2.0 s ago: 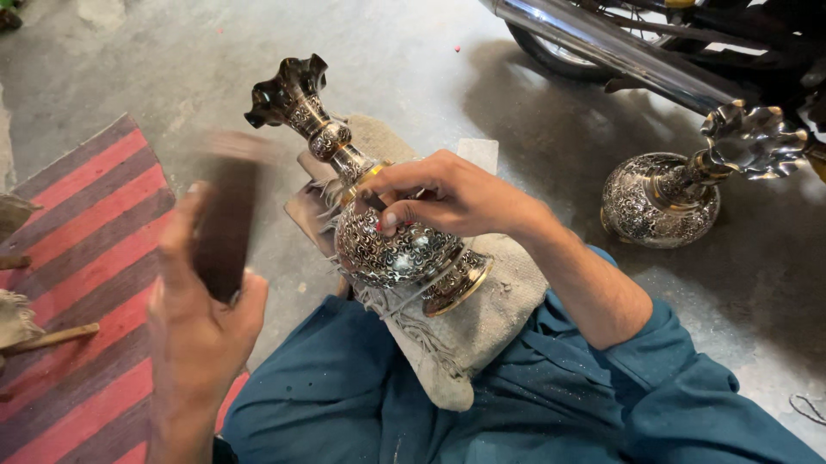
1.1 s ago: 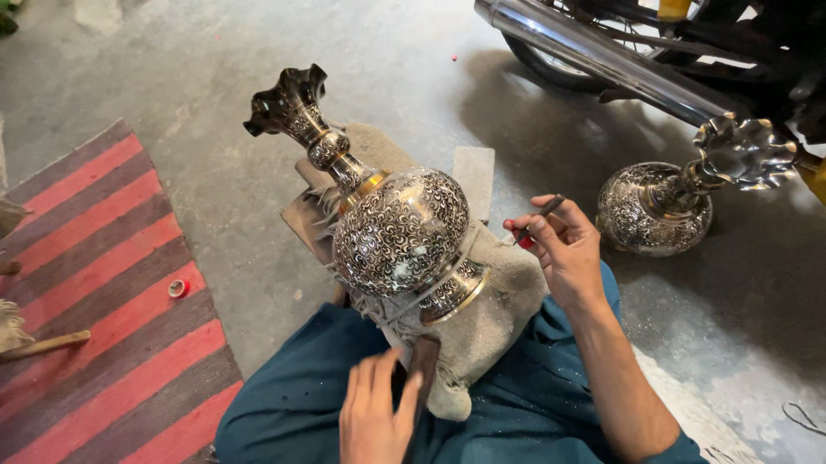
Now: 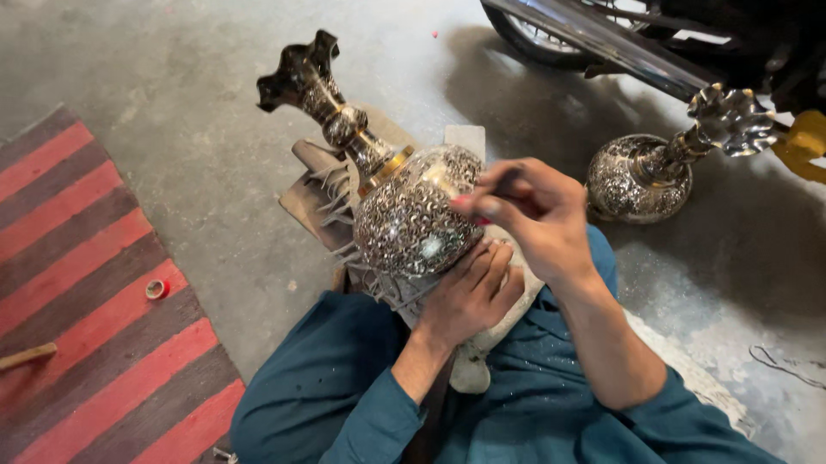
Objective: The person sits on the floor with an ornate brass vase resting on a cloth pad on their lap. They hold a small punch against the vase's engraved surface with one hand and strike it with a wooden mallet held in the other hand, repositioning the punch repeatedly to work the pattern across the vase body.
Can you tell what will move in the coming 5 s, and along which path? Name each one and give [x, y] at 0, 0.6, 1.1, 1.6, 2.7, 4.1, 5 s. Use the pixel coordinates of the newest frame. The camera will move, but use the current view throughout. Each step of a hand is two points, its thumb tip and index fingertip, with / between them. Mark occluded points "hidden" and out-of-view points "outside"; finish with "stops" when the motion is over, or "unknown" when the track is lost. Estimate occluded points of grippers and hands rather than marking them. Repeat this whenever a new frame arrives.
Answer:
dark wooden mallet: [432, 410] [422, 394] [281, 275] [283, 202] [266, 196] [277, 222] [237, 218]
small metal punch: [497, 188] [429, 200] [424, 202] [424, 201] [422, 204] [422, 206] [437, 205]
left hand: [510, 279]/[512, 269] [437, 420]/[414, 385] [297, 316]/[260, 249] [285, 258]/[262, 150] [273, 242]/[236, 144] [256, 234]/[277, 168] [255, 252]/[214, 175]
right hand: [484, 204]/[481, 181] [423, 219]/[415, 201] [416, 221]/[411, 198] [419, 220]/[412, 193] [419, 223]/[412, 197] [423, 226]/[411, 204] [427, 224]/[417, 205]

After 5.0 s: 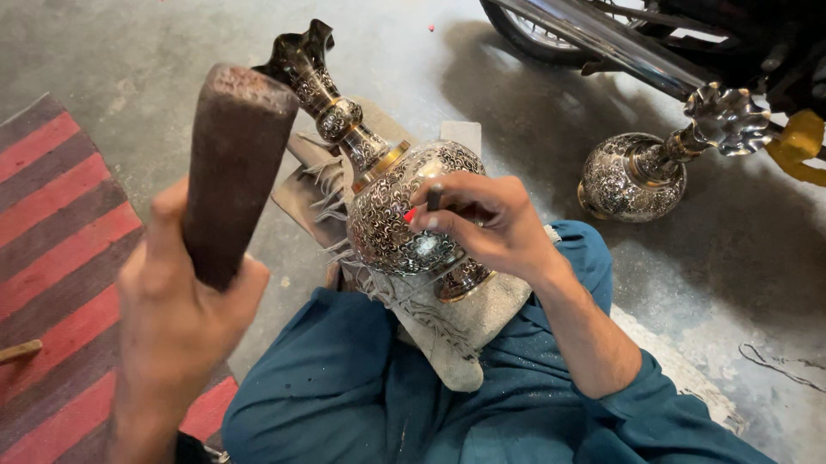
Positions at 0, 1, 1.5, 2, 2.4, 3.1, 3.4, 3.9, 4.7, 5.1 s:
dark wooden mallet: [226, 213] [303, 241] [291, 227] [268, 221] [289, 234] [285, 288] [298, 281] [313, 241] [299, 253] [320, 267]
left hand: [245, 247]/[202, 167] [279, 264]/[298, 174] [291, 271]/[248, 167] [250, 241]/[279, 179] [260, 245]/[278, 180] [312, 324]/[276, 277] [311, 318]/[269, 267] [310, 296]/[271, 206] [273, 307]/[266, 216] [324, 316]/[287, 240]
right hand: [422, 221]/[413, 201] [422, 227]/[420, 211] [425, 228]/[418, 208] [427, 228]/[415, 205] [427, 229]/[415, 211] [438, 220]/[429, 195] [430, 222]/[421, 199] [427, 225]/[418, 207] [430, 215]/[419, 194] [436, 224]/[426, 204]

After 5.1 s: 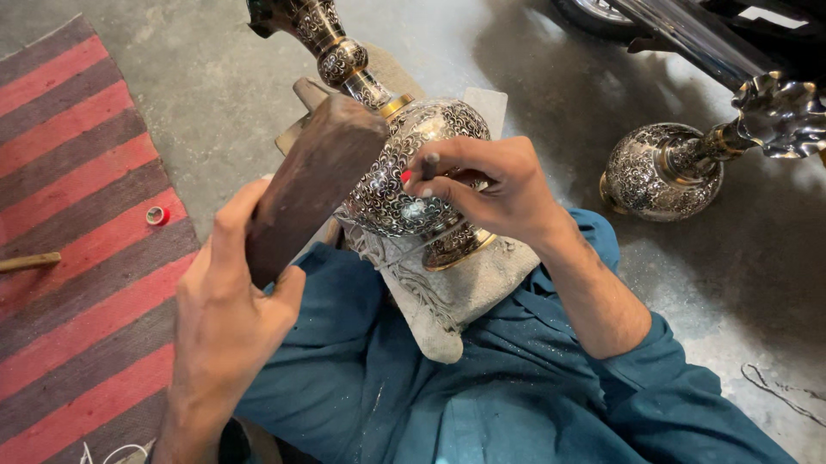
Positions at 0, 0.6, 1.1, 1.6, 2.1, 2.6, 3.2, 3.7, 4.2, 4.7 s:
dark wooden mallet: [292, 213] [302, 180] [298, 196] [308, 302] [321, 301] [324, 251] [291, 234] [307, 244] [281, 275] [348, 294]
small metal punch: [429, 166] [424, 171] [437, 168] [452, 164] [427, 171] [423, 173] [419, 175] [434, 150] [451, 122] [415, 157]
left hand: [293, 264]/[255, 178] [290, 236]/[261, 122] [258, 219]/[276, 135] [338, 325]/[312, 306] [346, 326]/[297, 288] [302, 291]/[280, 221] [293, 277]/[269, 216] [279, 268]/[261, 204] [310, 301]/[265, 261] [398, 296]/[379, 287]
right hand: [422, 186]/[413, 163] [425, 185]/[420, 168] [424, 186]/[415, 170] [450, 185]/[440, 161] [423, 191]/[417, 172] [423, 196]/[413, 177] [425, 195]/[409, 178] [420, 195]/[405, 172] [442, 149]/[430, 136] [422, 189]/[403, 163]

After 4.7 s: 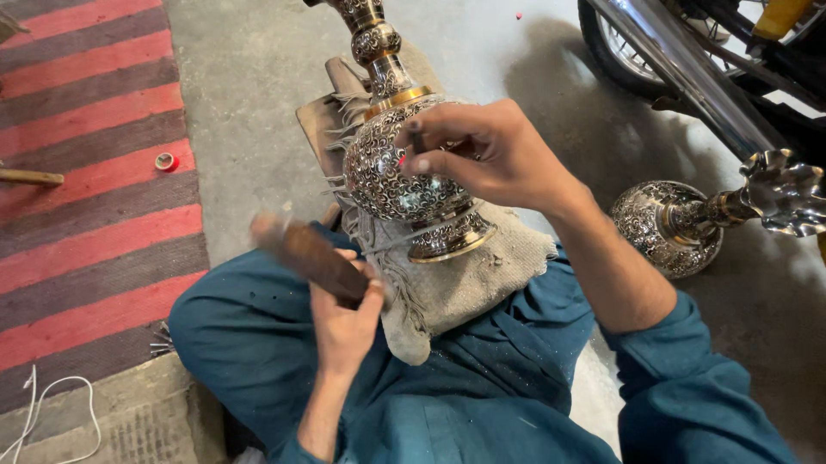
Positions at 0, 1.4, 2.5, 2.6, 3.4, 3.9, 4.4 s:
dark wooden mallet: [325, 267] [268, 180] [264, 180] [295, 187] [260, 183] [277, 191] [296, 186]
small metal punch: [417, 137] [403, 148] stops
left hand: [374, 282]/[358, 267] [258, 223]/[246, 141] [265, 213]/[258, 147] [269, 214]/[261, 149] [267, 218]/[255, 146] [287, 237]/[253, 173] [279, 225]/[258, 134]

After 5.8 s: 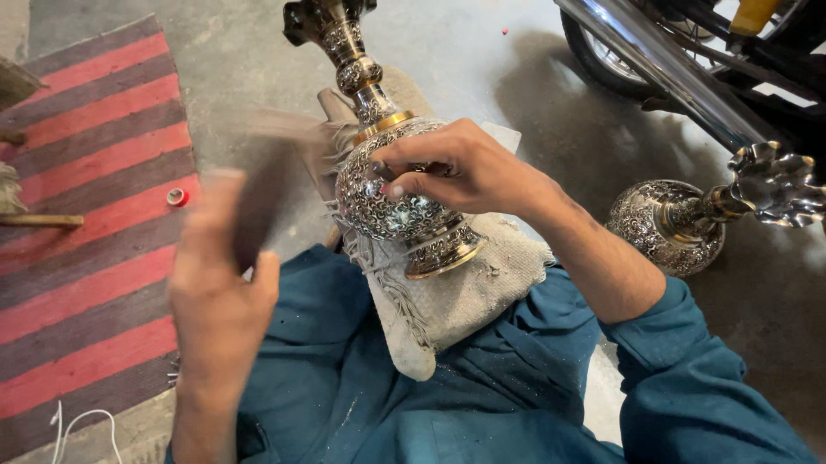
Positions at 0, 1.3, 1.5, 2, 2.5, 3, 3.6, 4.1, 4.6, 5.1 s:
ornate engraved brass vase: [385, 155] [405, 159] [399, 164] [395, 166] [360, 224] stops
dark wooden mallet: [258, 206] hidden hidden [324, 410] [359, 342] [283, 319] [252, 218] [244, 219] [260, 200] [264, 195]
small metal punch: [386, 170] [549, 207] [548, 209] [569, 215] [489, 210] [424, 197] [421, 195] [419, 193] stops
left hand: [265, 247]/[234, 174] [477, 266]/[495, 241] [473, 269]/[482, 254] [471, 269]/[473, 263] [360, 344]/[350, 308] [314, 349]/[298, 319] [239, 248]/[243, 156] [238, 185]/[294, 138] [242, 199]/[267, 128] [233, 196]/[254, 129]
right hand: [393, 190]/[372, 165] [532, 198]/[540, 184] [534, 197]/[540, 190] [558, 201]/[567, 191] [471, 222]/[478, 198] [409, 205]/[413, 183] [407, 204]/[411, 176] [411, 204]/[413, 188] stops

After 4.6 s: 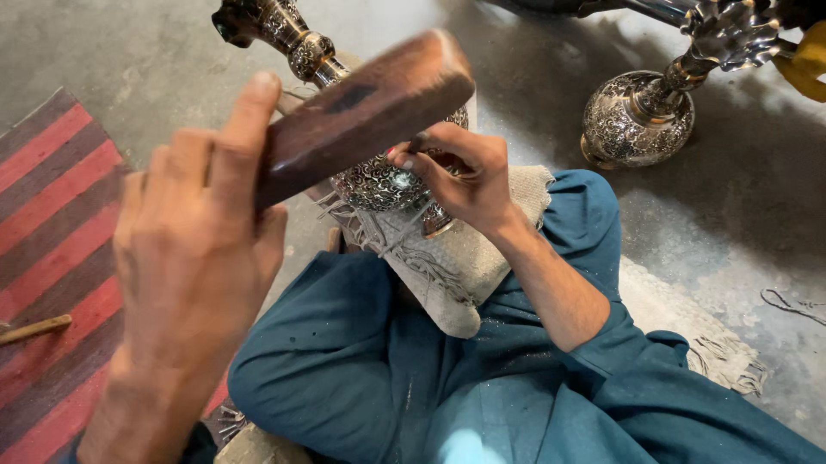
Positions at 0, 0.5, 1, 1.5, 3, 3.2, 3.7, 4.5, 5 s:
dark wooden mallet: [303, 148] [301, 149] [291, 140] [270, 145] [274, 126] [273, 140] [275, 143] [274, 134] [262, 126]
left hand: [259, 193]/[267, 98] [248, 193]/[253, 106] [238, 193]/[236, 105] [245, 217]/[224, 119] [220, 140]/[250, 67] [236, 162]/[255, 95] [229, 163]/[248, 100] [228, 148]/[247, 94] [243, 205]/[206, 120]
right hand: [408, 157]/[401, 141] [408, 159]/[403, 144] [403, 160]/[397, 146] [408, 151]/[402, 123] [402, 155]/[397, 132] [405, 153]/[400, 129] [401, 157]/[398, 131] [401, 155]/[394, 134] [404, 151]/[399, 123]

